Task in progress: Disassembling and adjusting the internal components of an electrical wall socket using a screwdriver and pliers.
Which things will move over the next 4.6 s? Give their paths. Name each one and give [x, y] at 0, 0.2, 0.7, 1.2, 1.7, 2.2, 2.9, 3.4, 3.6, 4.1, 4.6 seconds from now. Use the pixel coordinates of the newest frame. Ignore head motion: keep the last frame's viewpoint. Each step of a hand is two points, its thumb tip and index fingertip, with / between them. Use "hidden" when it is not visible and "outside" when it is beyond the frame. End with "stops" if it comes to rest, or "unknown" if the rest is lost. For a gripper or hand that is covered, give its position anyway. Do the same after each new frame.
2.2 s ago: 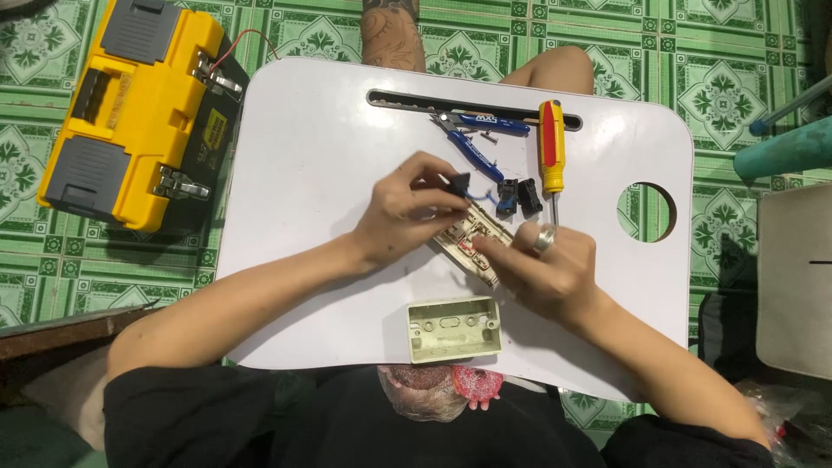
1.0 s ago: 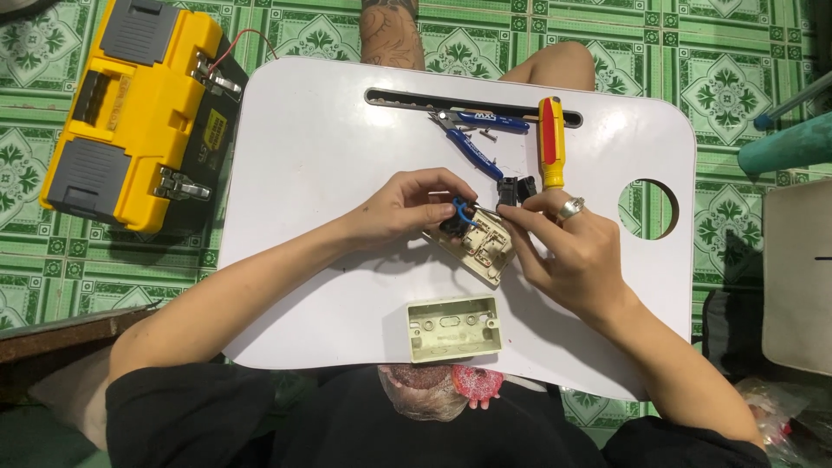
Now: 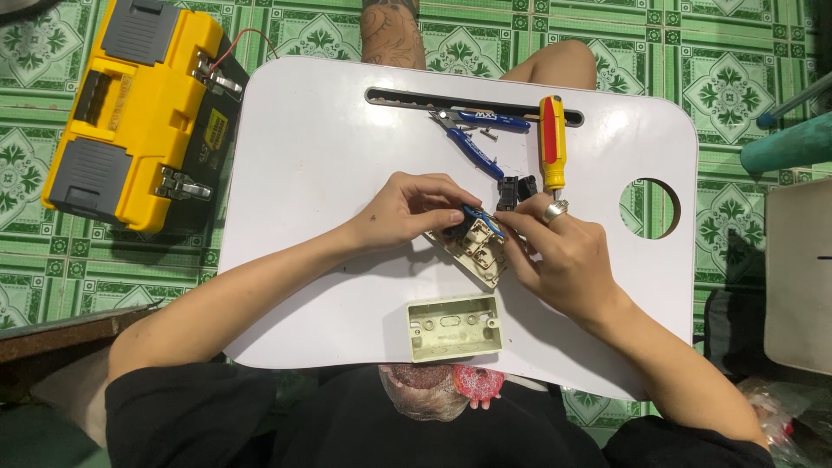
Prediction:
short blue wire: [484, 220] [484, 221] [482, 224] [482, 228] [480, 242] stops

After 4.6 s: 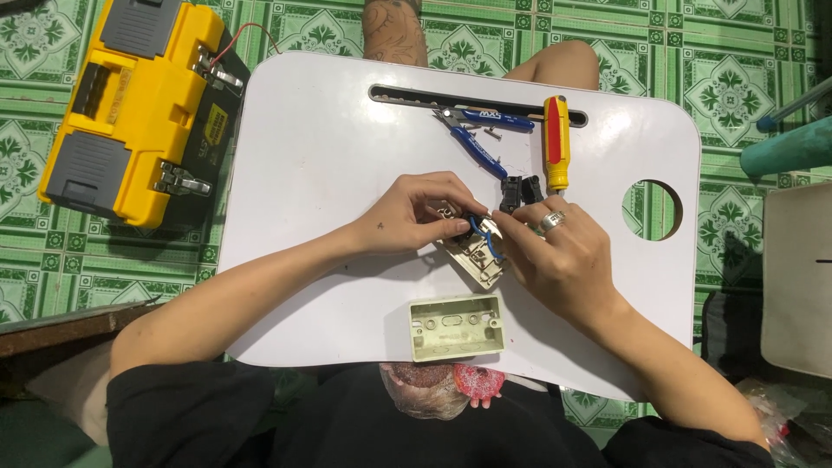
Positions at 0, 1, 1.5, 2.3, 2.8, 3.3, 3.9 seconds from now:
black switch module: [468, 225] [469, 214] [454, 191] [431, 162] stops
small green screwdriver: hidden [540, 273] [548, 244] [562, 194] [562, 191] [587, 193] hidden
short blue wire: [485, 237] [501, 238] [508, 239] [519, 244] stops
left hand: [466, 222]/[483, 209] [464, 214]/[479, 198] [445, 179]/[472, 165] [436, 180]/[433, 141] [436, 181]/[438, 155] [428, 182]/[445, 145] [439, 186]/[452, 149]
right hand: [505, 218]/[497, 216] [514, 241]/[525, 240] [524, 215]/[529, 217] [547, 195]/[554, 193] [552, 197]/[549, 190] [588, 191]/[585, 171] [519, 215]/[508, 194]

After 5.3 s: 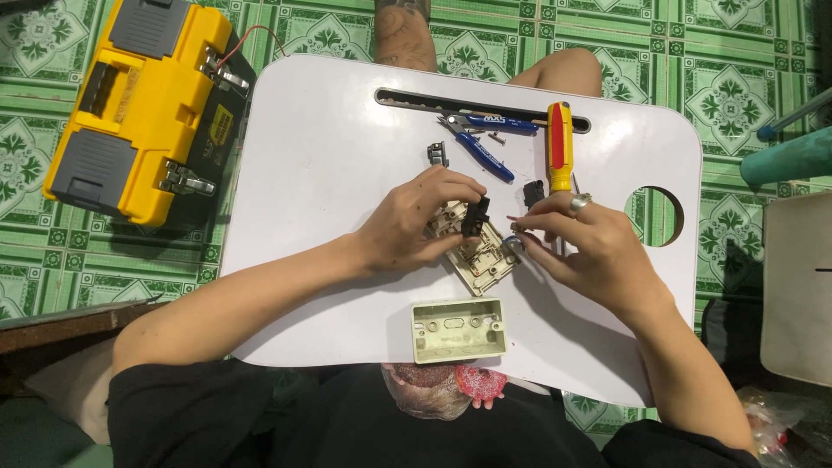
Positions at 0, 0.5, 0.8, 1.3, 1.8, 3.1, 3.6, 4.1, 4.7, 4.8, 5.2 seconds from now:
black switch module: [474, 217] [473, 225] [472, 226] [478, 236] [475, 244] hidden hidden [552, 228] [528, 235] [518, 235] [480, 205]
cream socket faceplate: [477, 254] [477, 254] [477, 254] [477, 254] [477, 254] [473, 267] [488, 242] [489, 205] [483, 171] [484, 164] [470, 153]
short red wire: [515, 218] [525, 212] [542, 216] stops
left hand: [480, 234]/[480, 203] [476, 242]/[481, 204] [476, 243]/[482, 204] [478, 256]/[489, 215] [467, 269]/[475, 235] [448, 285]/[475, 234] [464, 298]/[478, 237] [462, 239]/[476, 204] [470, 240]/[470, 160] [470, 228]/[466, 149] [466, 222]/[437, 128]
right hand: [526, 232]/[521, 225] [532, 237]/[536, 227] [518, 232]/[515, 220] [494, 234]/[498, 226] [501, 247]/[507, 236] unknown

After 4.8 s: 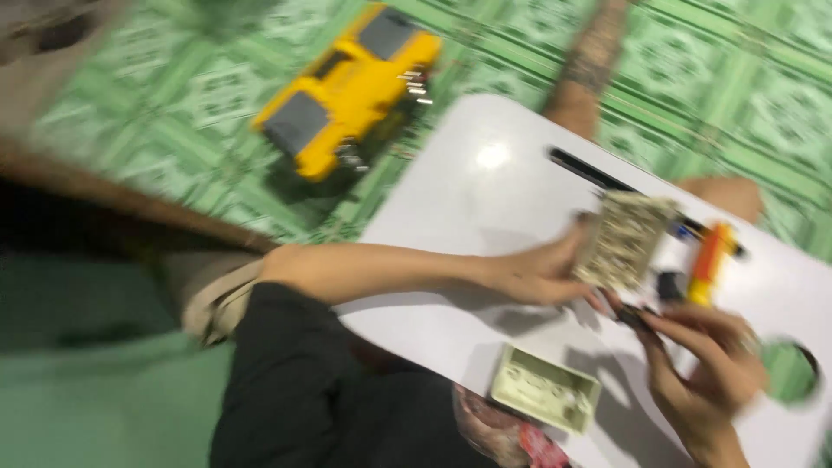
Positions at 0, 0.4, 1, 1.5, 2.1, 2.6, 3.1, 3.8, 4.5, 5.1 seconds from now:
black switch module: [630, 317] [610, 275] [618, 267] [609, 268] [607, 264] [605, 264] [609, 252] [590, 248] [578, 258] [584, 256]
cream socket faceplate: [625, 241] [612, 227] [637, 243] [637, 246] [635, 247] [633, 248] [627, 230] [620, 232] [599, 276] [599, 280]
yellow and red screwdriver: [709, 270] [709, 270] [709, 270] [709, 270] [709, 270] [709, 270] [709, 270] [709, 270] [697, 248] outside
left hand: [587, 292]/[614, 221] [581, 285]/[594, 195] [601, 282]/[629, 228] [610, 277]/[641, 229] [613, 271]/[647, 224] [612, 270]/[647, 223] [609, 254]/[634, 222] [602, 247]/[627, 224] [589, 267]/[604, 246] [589, 266]/[589, 251]
right hand: [640, 334]/[653, 323] [635, 277]/[631, 273] [643, 270]/[639, 263] [638, 270]/[644, 269] [624, 271]/[640, 285] [621, 270]/[636, 281] [626, 278]/[650, 266] [679, 272]/[732, 251] [683, 283]/[723, 249] [777, 265]/outside

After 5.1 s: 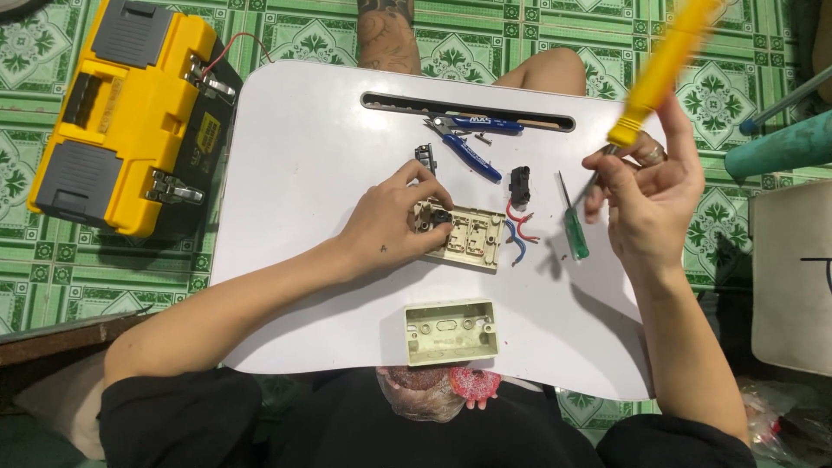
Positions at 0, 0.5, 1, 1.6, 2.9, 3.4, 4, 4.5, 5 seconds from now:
black switch module: [441, 218] [438, 221] [439, 221] [439, 231] [436, 230] [436, 230] [436, 230] [436, 234] [455, 232]
yellow and red screwdriver: [646, 97] [631, 177] [592, 173] [565, 175] [575, 216] [564, 227] [588, 204] [567, 217] [552, 218]
left hand: [446, 229]/[443, 212] [447, 228]/[446, 225] [450, 228]/[450, 211] [443, 207]/[448, 192] [442, 198]/[442, 191] [437, 196]/[433, 191] [451, 208]/[446, 203] [431, 265]/[453, 213] [463, 267]/[463, 215]
right hand: [600, 160]/[651, 86] [636, 151]/[611, 143] [583, 149]/[571, 148] [544, 160]/[549, 154] [556, 210]/[551, 200] [527, 225]/[530, 209] [531, 217]/[544, 165] [516, 240]/[515, 199] [506, 244]/[508, 199]

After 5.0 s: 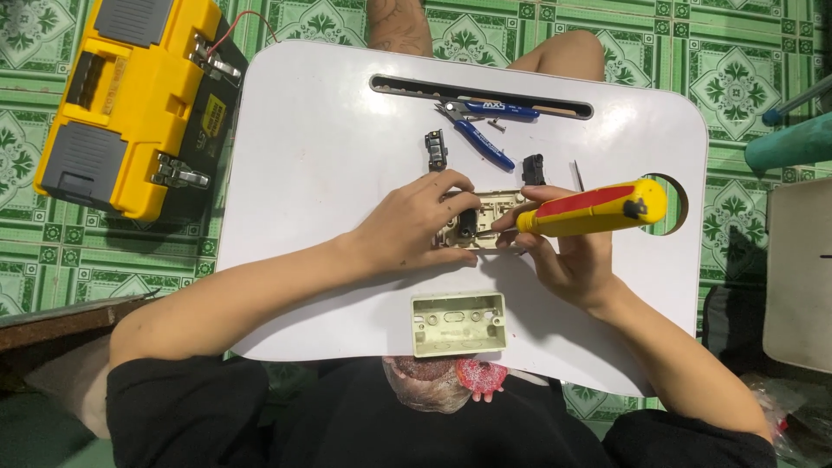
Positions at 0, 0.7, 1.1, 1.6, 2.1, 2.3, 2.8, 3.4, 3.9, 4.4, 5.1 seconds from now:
yellow and red screwdriver: [577, 214] [540, 235] [538, 225] [548, 212] [550, 198] [542, 215] [543, 222] [538, 197] [549, 191] [535, 207] [545, 199]
left hand: [473, 258]/[476, 204] [467, 239]/[473, 212] stops
right hand: [521, 237]/[526, 190] [496, 239]/[486, 221] [493, 236]/[488, 229] [493, 232]/[494, 223] [490, 234]/[488, 216] [500, 235]/[498, 225] [493, 233]/[497, 230] [495, 228]/[492, 221] [494, 227]/[493, 217] [494, 230]/[492, 220] [492, 234]/[482, 222]

